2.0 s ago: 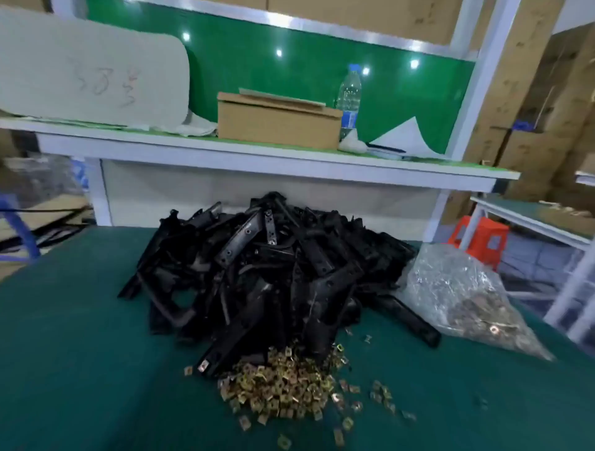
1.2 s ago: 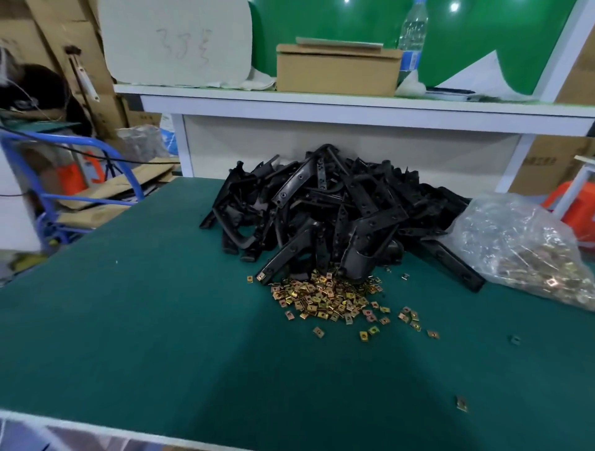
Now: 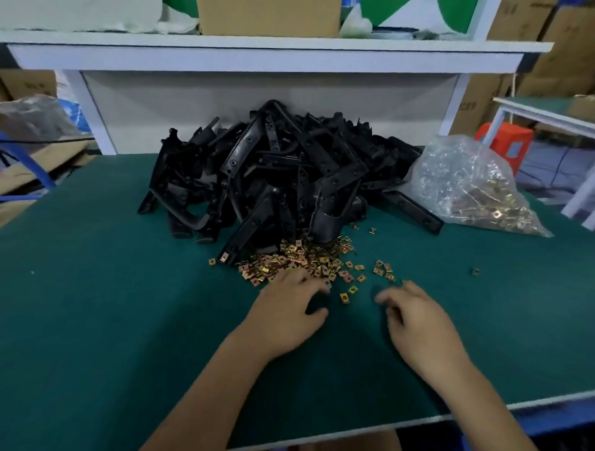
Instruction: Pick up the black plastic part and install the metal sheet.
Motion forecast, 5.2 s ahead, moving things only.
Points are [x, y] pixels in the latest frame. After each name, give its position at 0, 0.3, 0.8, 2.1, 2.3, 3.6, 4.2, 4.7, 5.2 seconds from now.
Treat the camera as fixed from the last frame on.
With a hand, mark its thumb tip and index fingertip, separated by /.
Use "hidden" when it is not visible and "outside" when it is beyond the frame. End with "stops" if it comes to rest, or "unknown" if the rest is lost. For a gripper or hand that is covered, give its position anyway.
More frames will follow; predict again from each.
black angled plastic part: [330, 221] [330, 221] [325, 215] [258, 211] [257, 210] [272, 212] [271, 216] [259, 214] [264, 213]
left hand: [330, 307]/[332, 289] [323, 254]/[323, 250] [314, 233]/[316, 245] [268, 219]/[274, 210] [266, 217]/[269, 210] [294, 215]/[287, 212] [298, 227]/[287, 206] [285, 219]/[275, 205] [288, 220]/[281, 205]
right hand: [394, 311]/[376, 304] [332, 243]/[327, 249] [328, 220]/[328, 209] [305, 245]/[307, 234] [310, 241]/[307, 234] [315, 219]/[310, 206] [309, 218]/[314, 215] [292, 211]/[287, 209] [296, 218]/[298, 221]

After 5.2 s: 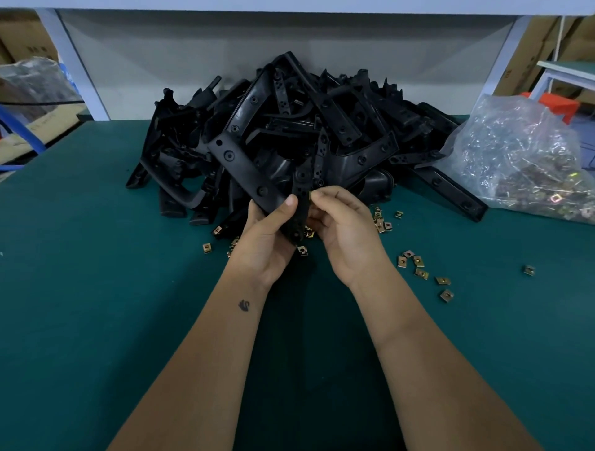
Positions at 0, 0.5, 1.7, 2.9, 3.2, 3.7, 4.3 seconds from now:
small brass sheet clip: hidden hidden hidden [318, 190] [314, 191] [311, 202] [304, 209]
left hand: [297, 200]/[289, 181] [303, 207]/[291, 185] [287, 195]/[273, 188] [289, 195]/[275, 186] [289, 201]/[274, 186] [291, 206]/[282, 186] [290, 205]/[278, 181]
right hand: [308, 198]/[310, 202] [304, 201]/[306, 206] [329, 222]/[328, 220] [324, 197]/[322, 189] [314, 199]/[316, 189] [312, 204]/[309, 194] [306, 209]/[307, 192]

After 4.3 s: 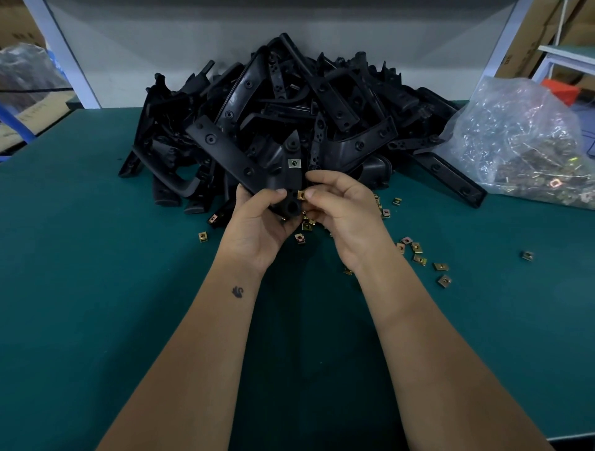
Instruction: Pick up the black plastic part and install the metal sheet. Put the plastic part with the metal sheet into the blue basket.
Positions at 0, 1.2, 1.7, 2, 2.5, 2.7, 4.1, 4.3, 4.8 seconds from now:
black angled plastic part: [258, 174] [251, 173] [256, 174] [266, 178] [262, 179] [273, 180] hidden hidden hidden
small brass sheet clip: [295, 164] [284, 149] [292, 154] [291, 151] [290, 145] [296, 138] hidden hidden hidden
small brass sheet clip: [301, 195] [296, 179] [303, 184] [318, 169] [309, 172] [319, 158] hidden hidden hidden
left hand: [287, 191]/[274, 167] [287, 194]/[282, 170] [295, 194]/[289, 171] [306, 206]/[304, 175] [262, 170]/[266, 174] [253, 167]/[270, 169] outside outside [456, 201]/[483, 199]
right hand: [304, 196]/[304, 177] [284, 189]/[300, 185] [291, 186]/[304, 183] [302, 176]/[316, 170] [287, 188]/[302, 171] [305, 182]/[307, 184] outside outside [484, 186]/[497, 161]

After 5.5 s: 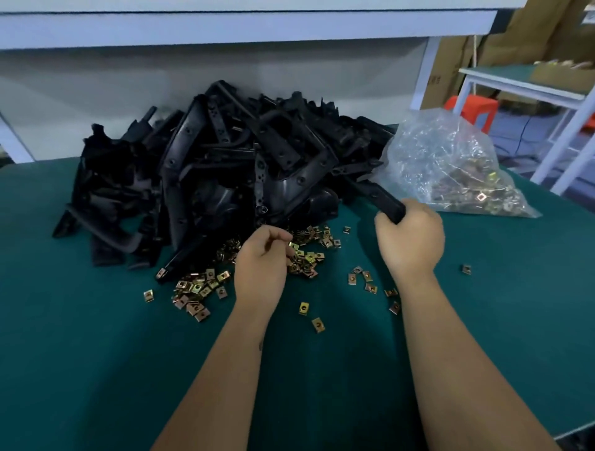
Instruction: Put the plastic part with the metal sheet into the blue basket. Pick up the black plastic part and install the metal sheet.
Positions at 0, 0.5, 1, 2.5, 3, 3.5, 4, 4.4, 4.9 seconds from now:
black angled plastic part: [374, 194] [417, 130] [266, 177] [198, 215] [199, 217] [201, 216] [217, 220] [222, 221] [225, 217]
left hand: [275, 244]/[293, 240] [274, 241]/[293, 238] [187, 210]/[199, 195] [236, 228]/[221, 209] [238, 230]/[220, 227] [244, 230]/[223, 215] [256, 235]/[239, 211] [258, 233]/[245, 213] [263, 236]/[246, 205]
right hand: [387, 213]/[392, 221] [405, 175]/[393, 189] [288, 225]/[281, 217] [285, 251]/[278, 244] [278, 255]/[275, 246] [282, 229]/[275, 217] [283, 223]/[283, 208] [279, 225]/[278, 218] [280, 230]/[282, 209]

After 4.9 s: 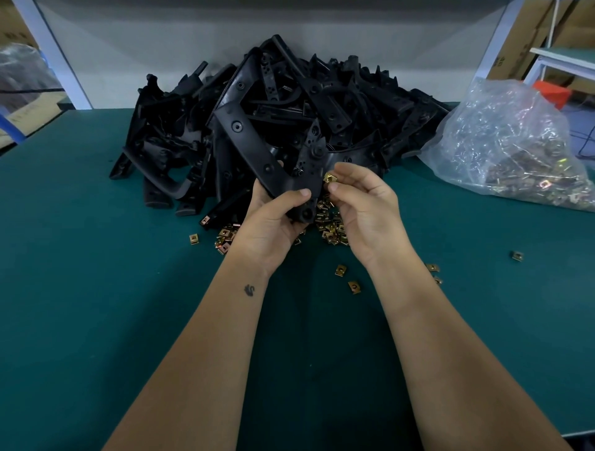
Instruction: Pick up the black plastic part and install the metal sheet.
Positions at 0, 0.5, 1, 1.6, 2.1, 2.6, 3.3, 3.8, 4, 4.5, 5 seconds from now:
black angled plastic part: [274, 171] [278, 172] [278, 174] [273, 174] [275, 173] [272, 173] [280, 176] [272, 173] [273, 173] [264, 175] [261, 175]
small brass sheet clip: [330, 179] [333, 175] hidden hidden hidden [314, 180] [326, 184] [314, 179] [316, 180] [306, 177] [302, 177]
small bunch of brass clips: [434, 272] [434, 272] [434, 272] [434, 272] [434, 272] [434, 272] [434, 272] [434, 272] [399, 249] [391, 252] hidden
left hand: [310, 193]/[295, 162] [314, 200]/[300, 166] [315, 189]/[302, 166] [309, 191]/[296, 169] [311, 193]/[297, 168] [300, 185]/[297, 170] [307, 189]/[302, 171] [293, 186]/[292, 173] [295, 186]/[292, 174] [286, 185]/[281, 173] [284, 185]/[280, 173]
right hand: [326, 189]/[332, 168] [332, 181]/[339, 158] [323, 185]/[330, 162] [315, 195]/[320, 174] [316, 194]/[322, 175] [309, 185]/[318, 178] [309, 181]/[318, 196] [439, 208]/[463, 202] [424, 226]/[462, 228] [419, 225]/[453, 221] [357, 215]/[344, 192]

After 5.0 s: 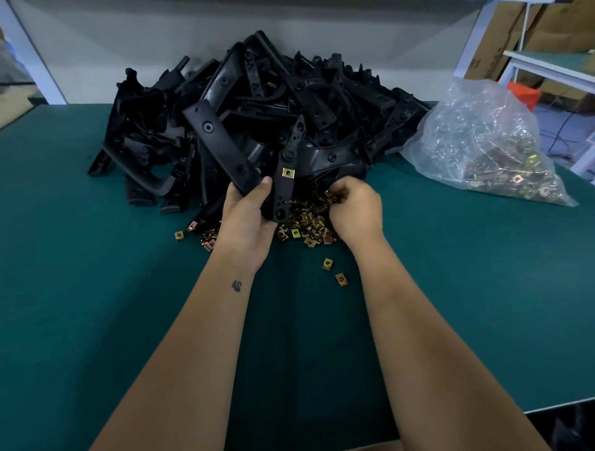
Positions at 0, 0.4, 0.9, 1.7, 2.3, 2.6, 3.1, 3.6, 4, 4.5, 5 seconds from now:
small brass sheet clip: [288, 173] [283, 171] [287, 172] [276, 153] [285, 156] [280, 152] [281, 152] [287, 153] [287, 154] [295, 163] [277, 152]
left hand: [270, 181]/[266, 169] [265, 180]/[261, 167] [270, 181]/[266, 171] [274, 179]/[266, 160] [280, 182]/[269, 158] [278, 182]/[265, 155] [280, 183]/[265, 153] [286, 185]/[274, 156] [285, 183]/[276, 161] [288, 190]/[283, 168] [274, 184]/[271, 164]
right hand: [343, 210]/[330, 188] [334, 201]/[334, 191] [331, 195]/[328, 199] [301, 179]/[295, 172] [294, 184]/[289, 185] [299, 180]/[291, 182] [299, 180]/[292, 182] [296, 181]/[295, 190] [292, 182]/[298, 193] [291, 192]/[302, 202] [275, 185]/[287, 193]

